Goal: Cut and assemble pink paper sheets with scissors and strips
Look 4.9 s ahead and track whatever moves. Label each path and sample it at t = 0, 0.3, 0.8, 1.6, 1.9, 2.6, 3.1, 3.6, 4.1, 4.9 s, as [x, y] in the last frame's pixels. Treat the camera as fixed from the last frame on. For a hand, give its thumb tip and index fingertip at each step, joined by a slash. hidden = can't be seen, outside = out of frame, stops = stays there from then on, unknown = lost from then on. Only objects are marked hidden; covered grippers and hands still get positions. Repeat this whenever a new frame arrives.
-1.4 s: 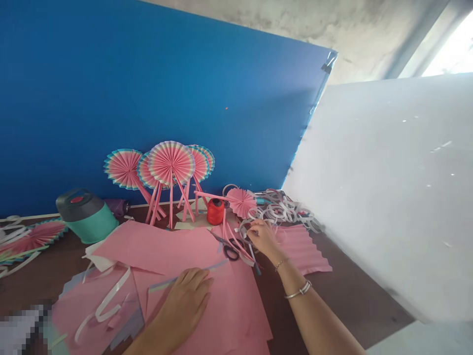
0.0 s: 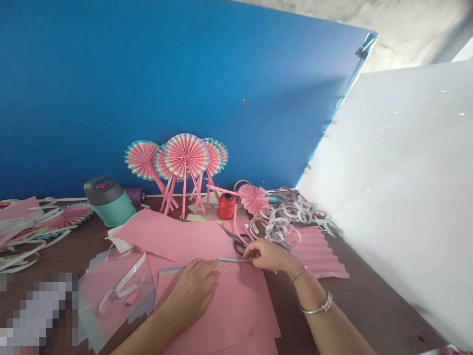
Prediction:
left hand: [212, 281]/[220, 281] [212, 281]/[220, 281] [212, 283]/[220, 282] [214, 282]/[222, 278] [214, 279]/[225, 270] [215, 277]/[222, 279] [216, 278]/[225, 269] [216, 278]/[224, 272] [216, 278]/[224, 272] [211, 280]/[224, 268]
right hand: [258, 265]/[244, 263] [242, 262]/[244, 263] [247, 257]/[242, 260] stops

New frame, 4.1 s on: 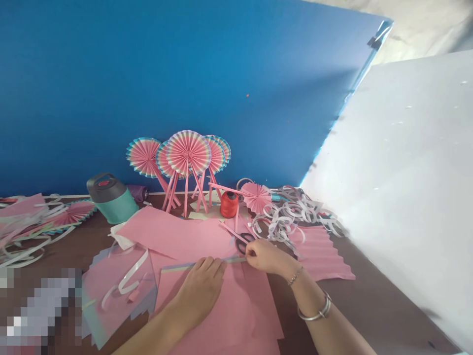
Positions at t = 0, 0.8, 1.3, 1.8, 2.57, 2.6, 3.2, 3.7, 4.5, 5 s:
thin blue-purple paper strip: [221, 259] [222, 260] [222, 259] [222, 259] [217, 262] [217, 262] [215, 258] [215, 258] [212, 256] [212, 254]
left hand: [218, 277]/[227, 271] [213, 279]/[227, 267] [211, 281]/[223, 271] [216, 278]/[225, 271] [212, 274]/[218, 261] [212, 273]/[218, 261] [217, 259]/[218, 265] [214, 259]/[216, 267] [212, 257]/[216, 260] [212, 256]/[214, 261]
right hand: [250, 256]/[253, 265] [251, 257]/[254, 264] [245, 271]/[243, 276] [253, 248]/[250, 256] [242, 250]/[241, 254] [241, 253]/[241, 256] [232, 255]/[233, 258] [237, 252]/[235, 260] [260, 225]/[253, 213] [225, 254]/[227, 257]

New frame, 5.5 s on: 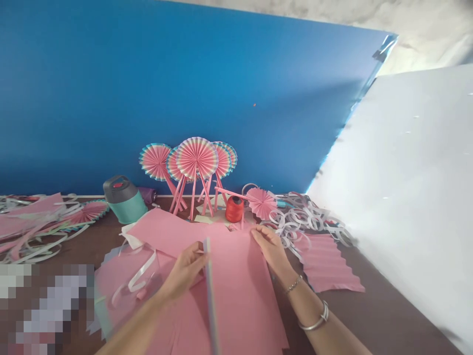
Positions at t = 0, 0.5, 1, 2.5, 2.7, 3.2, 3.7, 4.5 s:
pink paper sheet with striped edge: [240, 294] [241, 312] [236, 301] [224, 291] stops
thin blue-purple paper strip: [210, 296] [203, 344] [237, 348] [221, 329] stops
long white tape strip: hidden hidden hidden hidden hidden hidden [271, 220] [260, 221]
left hand: [211, 251]/[211, 256] [220, 265]/[213, 273] [209, 250]/[207, 260] [204, 256]/[211, 245] [221, 292]/[230, 271] [219, 290]/[227, 275] [219, 289]/[227, 273] [220, 287]/[228, 279]
right hand: [252, 230]/[248, 234] [231, 268]/[223, 262] [239, 266]/[231, 266] [254, 237]/[252, 242] [276, 231]/[267, 229] [269, 233]/[267, 238] [273, 224]/[269, 226] [262, 226]/[260, 229]

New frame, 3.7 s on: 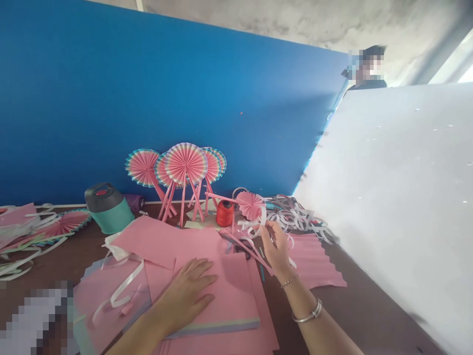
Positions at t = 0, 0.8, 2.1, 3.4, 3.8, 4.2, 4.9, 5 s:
long white tape strip: [260, 223] [249, 224] [229, 229] [220, 232] [214, 233] [209, 249] stops
left hand: [210, 296]/[218, 279] [211, 294]/[219, 284] [173, 251]/[179, 237] [207, 276]/[212, 249] [202, 265]/[207, 264] [188, 252]/[191, 257] [168, 247]/[171, 251] [168, 248]/[171, 251]
right hand: [261, 227]/[258, 229] [251, 229]/[250, 232] [238, 244]/[235, 243] [220, 259]/[215, 263] [220, 262]/[212, 263] [224, 255]/[225, 260] [249, 250]/[253, 263] [251, 251]/[253, 264]

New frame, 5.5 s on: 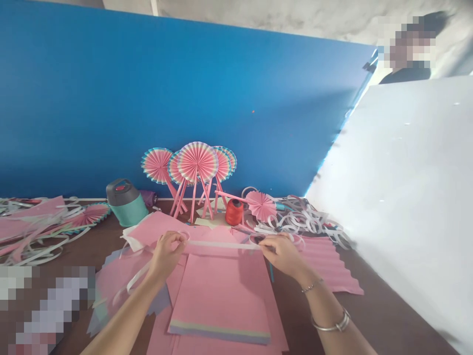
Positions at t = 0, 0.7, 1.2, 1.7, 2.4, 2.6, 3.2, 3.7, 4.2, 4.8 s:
long white tape strip: [223, 246] [225, 259] [224, 253] [223, 245] [267, 226] [287, 218] [252, 242] [222, 238] [221, 259] [221, 260]
left hand: [184, 241]/[184, 245] [185, 251]/[186, 255] [184, 248]/[184, 254] [185, 243]/[186, 248] [165, 234]/[172, 237] [160, 220]/[164, 222] [185, 217]/[188, 224] [181, 227]/[182, 232] [183, 256]/[186, 258] [183, 256]/[188, 259]
right hand: [264, 246]/[265, 258] [271, 264]/[276, 274] [267, 255]/[272, 265] [264, 245]/[271, 259] [281, 225]/[280, 235] [289, 222]/[285, 226] [254, 245]/[246, 229] [251, 246]/[247, 251] [255, 261]/[249, 255] [255, 263]/[248, 263]

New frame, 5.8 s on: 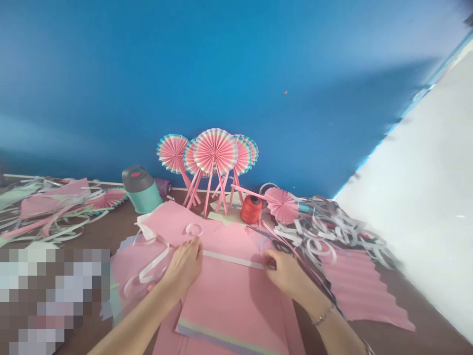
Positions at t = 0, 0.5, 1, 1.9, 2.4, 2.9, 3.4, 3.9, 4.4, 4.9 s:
pink paper sheet with striped edge: [229, 300] [229, 300] [229, 300] [229, 300] [229, 300] [229, 300] [229, 300] [234, 301] [239, 313] [234, 326]
thin blue-purple paper strip: [223, 344] [223, 344] [223, 344] [223, 344] [223, 344] [223, 344] [223, 344] [228, 343] [211, 347] outside
left hand: [196, 250]/[201, 255] [196, 250]/[201, 255] [196, 248]/[201, 254] [197, 248]/[201, 254] [197, 249]/[201, 255] [197, 249]/[201, 254] [198, 248]/[201, 255] [203, 244]/[203, 249] [215, 251]/[213, 256] [231, 272]/[228, 264]
right hand: [271, 269]/[265, 269] [271, 268]/[264, 268] [272, 269]/[264, 267] [272, 271]/[264, 268] [273, 272]/[265, 269] [274, 272]/[267, 263] [287, 265]/[281, 264] [266, 264]/[269, 266] [243, 266]/[243, 270] [239, 273]/[241, 278]

